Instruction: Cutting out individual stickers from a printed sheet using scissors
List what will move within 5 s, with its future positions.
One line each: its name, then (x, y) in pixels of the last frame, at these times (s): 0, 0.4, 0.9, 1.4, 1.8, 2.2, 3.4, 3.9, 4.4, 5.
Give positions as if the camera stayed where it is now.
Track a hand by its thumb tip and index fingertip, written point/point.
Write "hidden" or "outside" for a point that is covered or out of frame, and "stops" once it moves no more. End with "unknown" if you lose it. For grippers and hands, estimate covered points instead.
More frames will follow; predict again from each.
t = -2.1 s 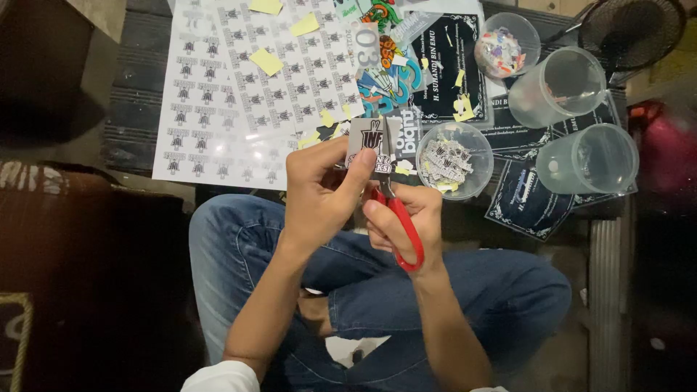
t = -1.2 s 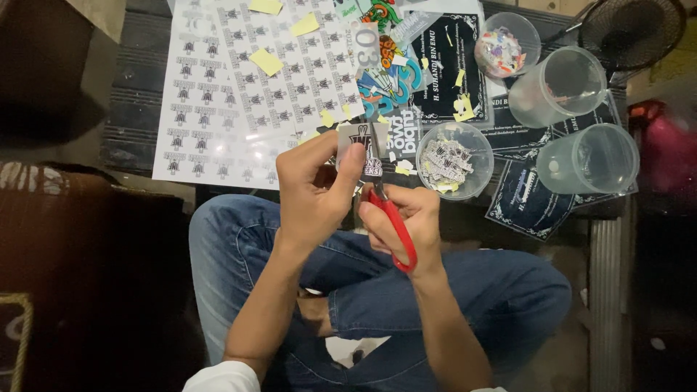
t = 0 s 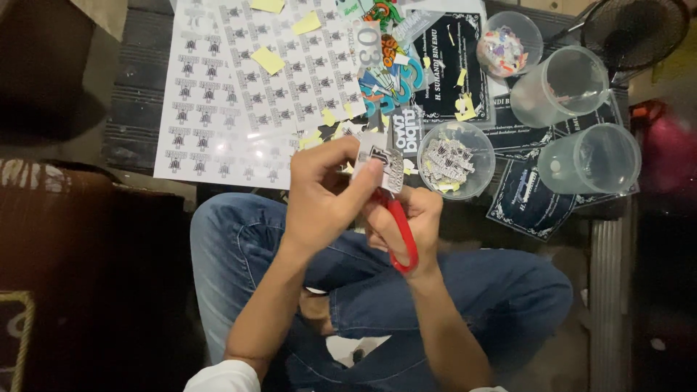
red-handled scissors: (392, 199) (391, 198) (386, 196) (382, 200) (382, 202) (380, 199) (373, 196) stops
small black-and-white logo sticker: (379, 168) (380, 163) (368, 162) (356, 166) (355, 168) (359, 169) (357, 166) (360, 158) (365, 160) (359, 161)
left hand: (375, 162)/(373, 176) (375, 162)/(374, 176) (362, 145)/(366, 163) (358, 152)/(355, 171) (355, 154)/(357, 170) (358, 154)/(361, 166) (356, 153)/(358, 163) (349, 133)/(357, 156) (360, 131)/(363, 159) (355, 132)/(355, 162)
right hand: (364, 206)/(373, 222) (363, 205)/(374, 221) (361, 204)/(369, 217) (363, 210)/(374, 223) (361, 216)/(374, 230) (358, 210)/(370, 229) (352, 200)/(366, 225) (349, 193)/(360, 219) stops

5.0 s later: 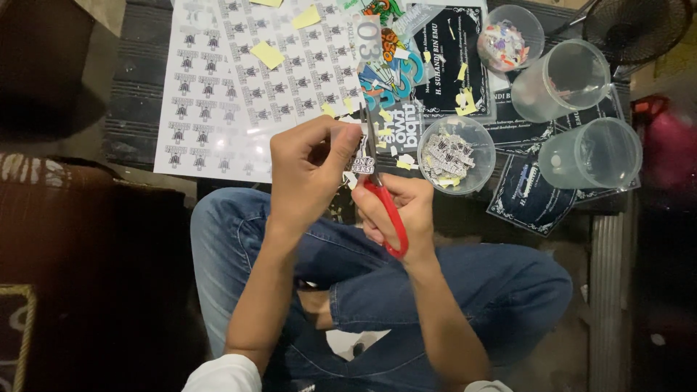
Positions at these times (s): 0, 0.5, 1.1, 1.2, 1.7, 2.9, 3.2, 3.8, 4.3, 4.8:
red-handled scissors: (375, 182) (402, 147) (412, 158) (388, 170) (385, 174) (387, 171) (388, 171) (387, 168) (394, 173) (398, 179)
small black-and-white logo sticker: (360, 151) (357, 156) (364, 119) (358, 120) (366, 125) (366, 121) (368, 121) (366, 121) (374, 138) (393, 149)
left hand: (356, 122)/(357, 152) (365, 145)/(353, 160) (362, 116)/(368, 144) (349, 118)/(354, 148) (359, 121)/(365, 147) (365, 116)/(361, 160) (366, 116)/(364, 158) (365, 116)/(369, 145) (381, 131)/(379, 139) (385, 137)/(384, 154)
right hand: (351, 185)/(367, 213) (369, 146)/(374, 141) (373, 160)/(379, 147) (359, 180)/(365, 161) (360, 189)/(365, 173) (365, 178)/(367, 187) (365, 175)/(369, 190) (367, 175)/(367, 187) (370, 178)/(374, 193) (372, 179)/(377, 202)

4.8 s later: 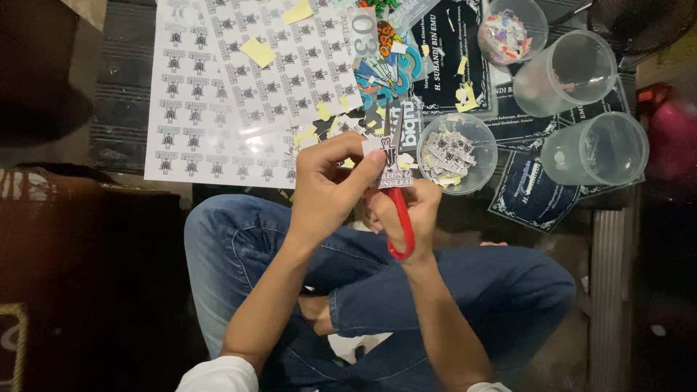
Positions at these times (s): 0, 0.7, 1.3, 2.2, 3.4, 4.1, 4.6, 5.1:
small black-and-white logo sticker: (388, 163) (385, 165) (366, 166) (344, 152) hidden hidden hidden hidden
small black-and-white logo sticker: hidden hidden hidden hidden (352, 141) (357, 144) (366, 152) (352, 149)
left hand: (379, 151)/(378, 169) (377, 145)/(381, 158) (354, 135)/(367, 149) (362, 139)/(360, 147) (369, 143)/(361, 176) (371, 144)/(358, 182) (379, 153)/(373, 174) (366, 148)/(361, 173)
right hand: (367, 191)/(373, 215) (364, 193)/(377, 222) (361, 193)/(373, 215) (375, 187)/(372, 190) (358, 200)/(360, 186) (363, 197)/(377, 212) (371, 187)/(376, 201) (361, 199)/(363, 189)

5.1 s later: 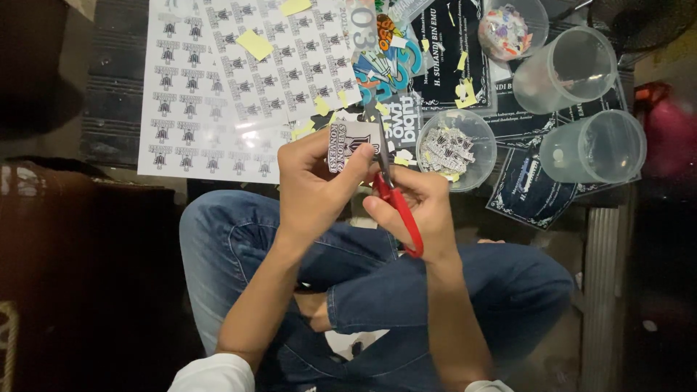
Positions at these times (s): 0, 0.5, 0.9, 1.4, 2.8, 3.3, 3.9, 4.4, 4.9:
small black-and-white logo sticker: (354, 147) (357, 152) (354, 152) (348, 133) (352, 124) (346, 128) (354, 128) stops
left hand: (369, 146)/(363, 171) (371, 149)/(358, 177) (372, 149)/(361, 180) (360, 141)/(350, 167) (360, 131)/(349, 162) (351, 137)/(337, 165) (360, 135)/(349, 164) stops
right hand: (363, 198)/(364, 188) (364, 196)/(369, 204) (365, 192)/(369, 206) (362, 196)/(364, 195) (366, 203)/(365, 199) (365, 214)/(362, 203) (364, 211)/(362, 211) (360, 205)/(360, 200) (362, 203)/(365, 211)

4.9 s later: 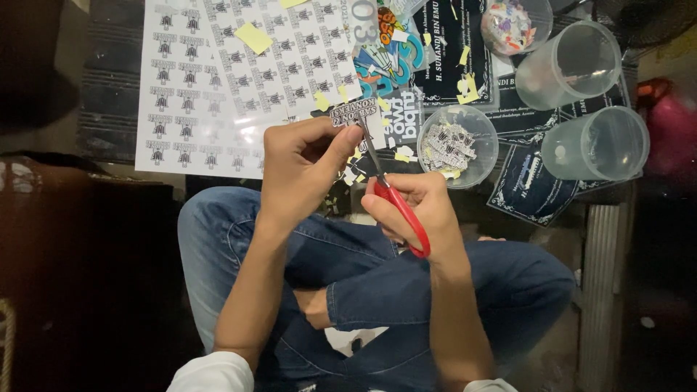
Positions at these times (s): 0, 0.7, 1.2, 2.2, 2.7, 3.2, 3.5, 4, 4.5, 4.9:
small black-and-white logo sticker: (355, 118) (347, 127) (344, 120) (337, 129) (339, 128) (345, 118) (348, 118) (357, 115) stops
left hand: (356, 127)/(351, 158) (357, 135)/(343, 169) (347, 134)/(338, 165) (340, 127)/(342, 148) (340, 128)/(339, 149) (344, 120)/(342, 145) (345, 109)/(344, 142) (351, 125)/(354, 149) (354, 126)/(360, 146) (362, 131)/(360, 150)
right hand: (362, 199)/(365, 207) (358, 194)/(361, 209) (357, 199)/(360, 203) (355, 193)/(356, 204) (350, 198)/(352, 205) (351, 195)/(353, 203) (346, 196)/(352, 207) (351, 194)/(359, 205) (353, 193)/(354, 200) (356, 192)/(362, 207)

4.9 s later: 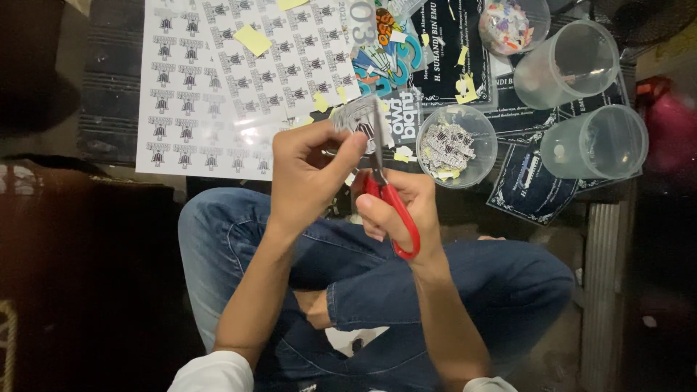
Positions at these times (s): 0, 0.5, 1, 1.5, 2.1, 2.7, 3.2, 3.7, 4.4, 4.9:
red-handled scissors: (382, 183) (384, 184) (386, 184) (383, 183) (421, 141) (379, 184) (381, 186) (383, 186) (380, 183) (378, 181)
small black-and-white logo sticker: (356, 123) (355, 143) (360, 142) (357, 142) (365, 153) (342, 118) (362, 128) (366, 128) (361, 124) (362, 123)
left hand: (360, 134)/(358, 153) (363, 135)/(351, 168) (366, 139)/(361, 165) (361, 137)/(357, 162) (373, 152)/(362, 166) (335, 126)/(345, 152) (359, 135)/(364, 159) (359, 134)/(363, 160) (358, 131)/(360, 156) (357, 128)/(361, 156)
right hand: (355, 194)/(360, 209) (359, 192)/(369, 212) (362, 185)/(372, 211) (359, 185)/(366, 206) (378, 151)/(389, 131) (348, 215)/(352, 174) (354, 212)/(358, 193) (357, 206)/(361, 200) (354, 200)/(359, 203) (352, 195)/(360, 204)

